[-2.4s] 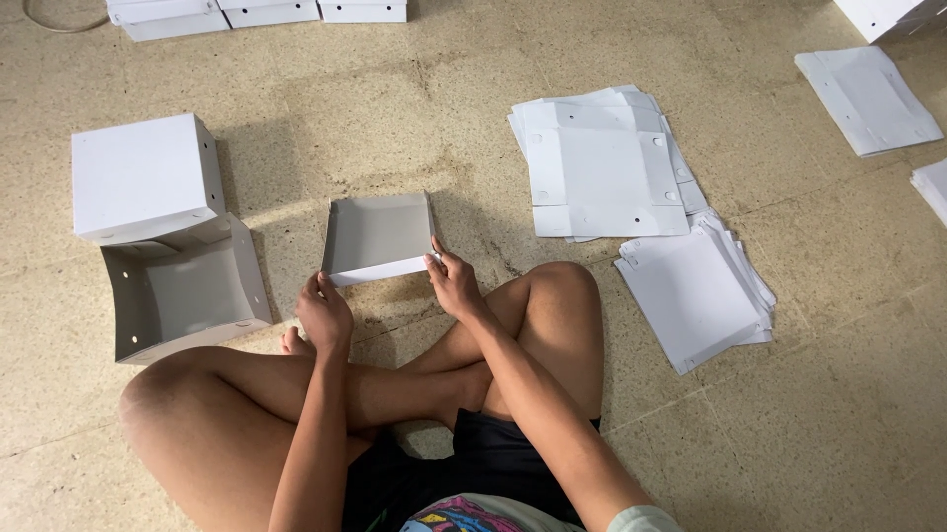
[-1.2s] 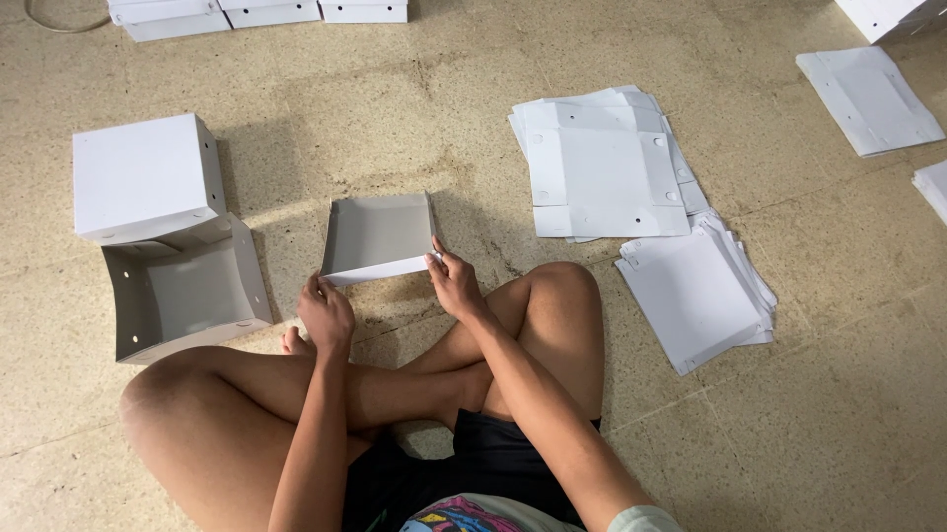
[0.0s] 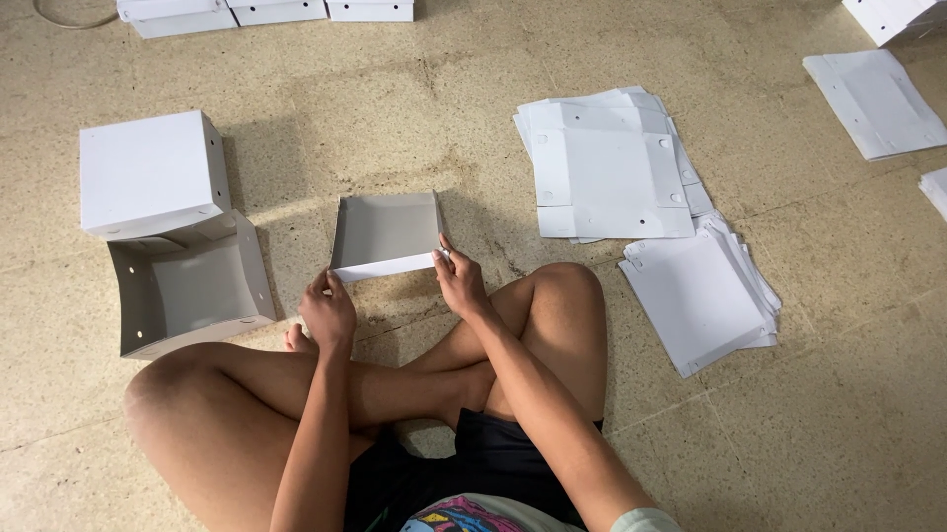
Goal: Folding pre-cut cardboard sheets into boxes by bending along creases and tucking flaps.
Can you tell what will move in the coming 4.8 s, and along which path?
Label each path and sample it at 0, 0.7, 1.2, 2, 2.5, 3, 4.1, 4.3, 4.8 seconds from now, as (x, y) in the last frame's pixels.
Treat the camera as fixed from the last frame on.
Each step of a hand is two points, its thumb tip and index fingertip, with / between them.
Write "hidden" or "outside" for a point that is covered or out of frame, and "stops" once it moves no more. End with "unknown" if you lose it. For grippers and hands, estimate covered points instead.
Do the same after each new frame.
shallow white cardboard box lid with grey interior: (388, 233) (383, 233) (382, 233) (376, 233) (373, 236) (361, 216) (382, 233) (381, 229) (366, 233)
left hand: (333, 274)/(334, 267) (328, 279)/(321, 267) (398, 284)/(399, 276) (412, 284)/(410, 277) (408, 283)/(403, 283) (349, 272)/(353, 269) (324, 282)/(318, 266) (334, 280)/(328, 270) (390, 281)/(396, 264)
right hand: (436, 253)/(441, 236) (431, 258)/(437, 240) (418, 263)/(428, 238) (410, 288)/(426, 236) (407, 297)/(422, 236) (444, 254)/(467, 231) (451, 242)/(453, 230) (430, 253)/(439, 229) (406, 275)/(406, 251)

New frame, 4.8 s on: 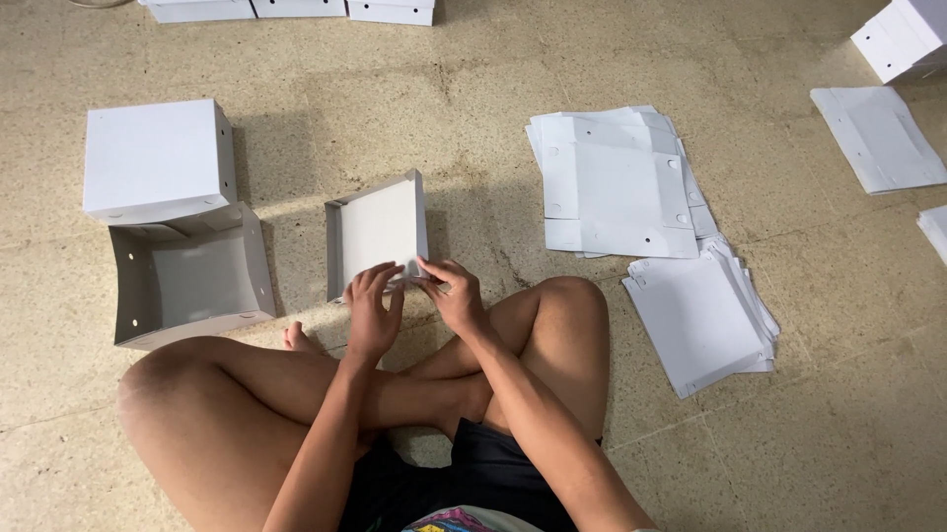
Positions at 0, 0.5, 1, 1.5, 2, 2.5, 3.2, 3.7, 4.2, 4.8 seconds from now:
shallow white cardboard box lid with grey interior: (376, 235) (371, 238) (370, 242) (369, 243) (369, 243) (370, 244) (339, 242) stops
left hand: (397, 285)/(403, 268) (413, 287)/(416, 283) (410, 284)/(410, 286) (412, 286)/(412, 286) (412, 286)/(416, 286) (415, 287)/(416, 285) (403, 259)/(407, 257) stops
right hand: (413, 280)/(415, 256) (411, 288)/(408, 262) (412, 291)/(412, 251) (417, 290)/(415, 255) (418, 290)/(416, 255) (417, 290)/(420, 252) (407, 288)/(419, 252) (409, 258)/(421, 243) (412, 258)/(423, 257) (417, 260)/(413, 267)

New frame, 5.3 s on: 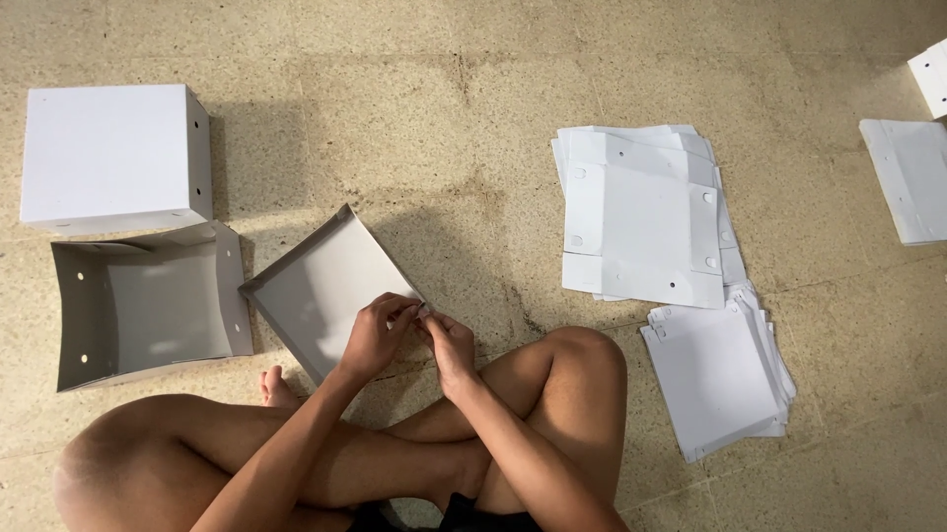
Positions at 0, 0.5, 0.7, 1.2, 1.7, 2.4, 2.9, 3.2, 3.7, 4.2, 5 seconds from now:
right hand: (419, 309)/(414, 311) (421, 310)/(414, 311) (421, 311)/(417, 313) (424, 314)/(421, 311) (425, 316)/(420, 317) (421, 311)/(418, 315) (420, 310)/(417, 311) (421, 314)/(419, 312) (419, 316)/(420, 311) (416, 320)/(421, 313) (416, 318)/(429, 298)

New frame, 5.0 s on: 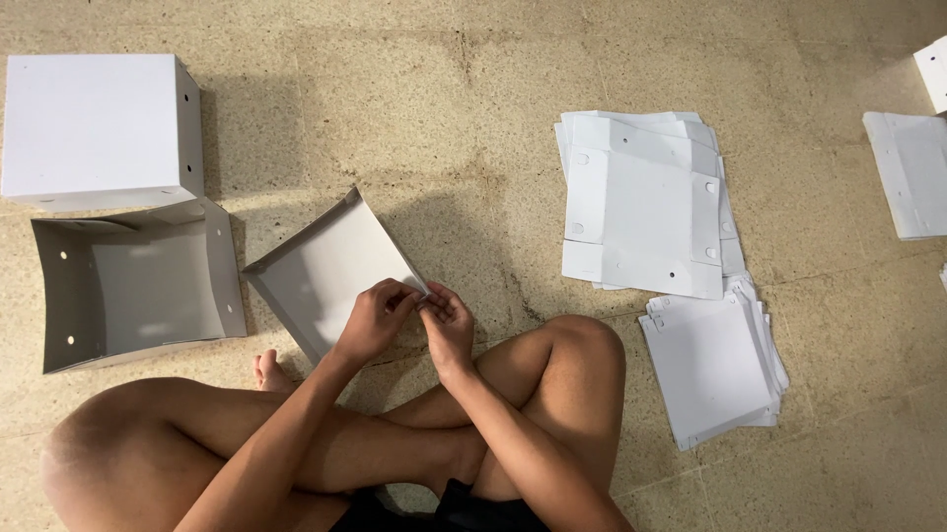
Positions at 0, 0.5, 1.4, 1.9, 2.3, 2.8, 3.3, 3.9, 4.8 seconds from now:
shallow white cardboard box lid with grey interior: (337, 275) (342, 273) (422, 238) stops
left hand: (416, 294)/(419, 300) (420, 300)/(424, 293) (415, 308)/(423, 313) (418, 305)/(404, 305) (427, 328)/(404, 346) (396, 288)/(397, 302) (432, 311)/(418, 311) (418, 302)/(407, 314) (391, 297)/(394, 292)
right hand: (415, 305)/(428, 284) (425, 298)/(432, 283) (452, 296)/(441, 289) (450, 292)/(440, 286) (451, 293)/(441, 285) (449, 290)/(439, 284) (450, 291)/(439, 291) (446, 286)/(438, 290) (482, 266)/(497, 258)

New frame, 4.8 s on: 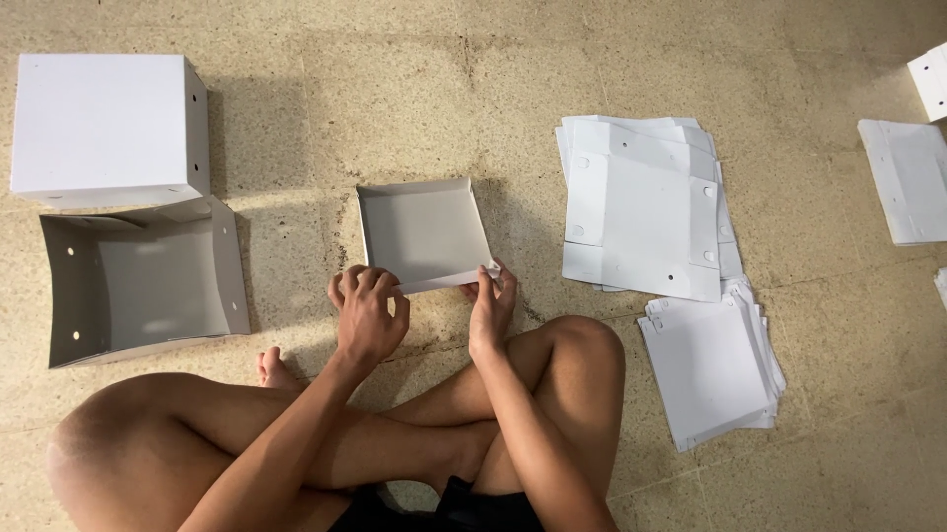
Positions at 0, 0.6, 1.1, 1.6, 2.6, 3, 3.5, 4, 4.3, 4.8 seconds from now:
shallow white cardboard box lid with grey interior: (423, 235) (393, 230) (388, 233) (377, 232) (369, 229) stops
left hand: (395, 296)/(398, 291) (414, 297)/(419, 284) (434, 301)/(423, 293) (425, 298)/(424, 294) (420, 298)/(420, 291) (419, 297)/(419, 292) (419, 294)/(418, 292) (414, 291)/(416, 291) stops
right hand: (485, 266)/(499, 259) (444, 275)/(457, 273) (434, 281)/(448, 271) (429, 284)/(438, 270) (430, 285)/(428, 293) (429, 285)/(423, 292) (430, 287)/(422, 290) (425, 293)/(420, 293) stops

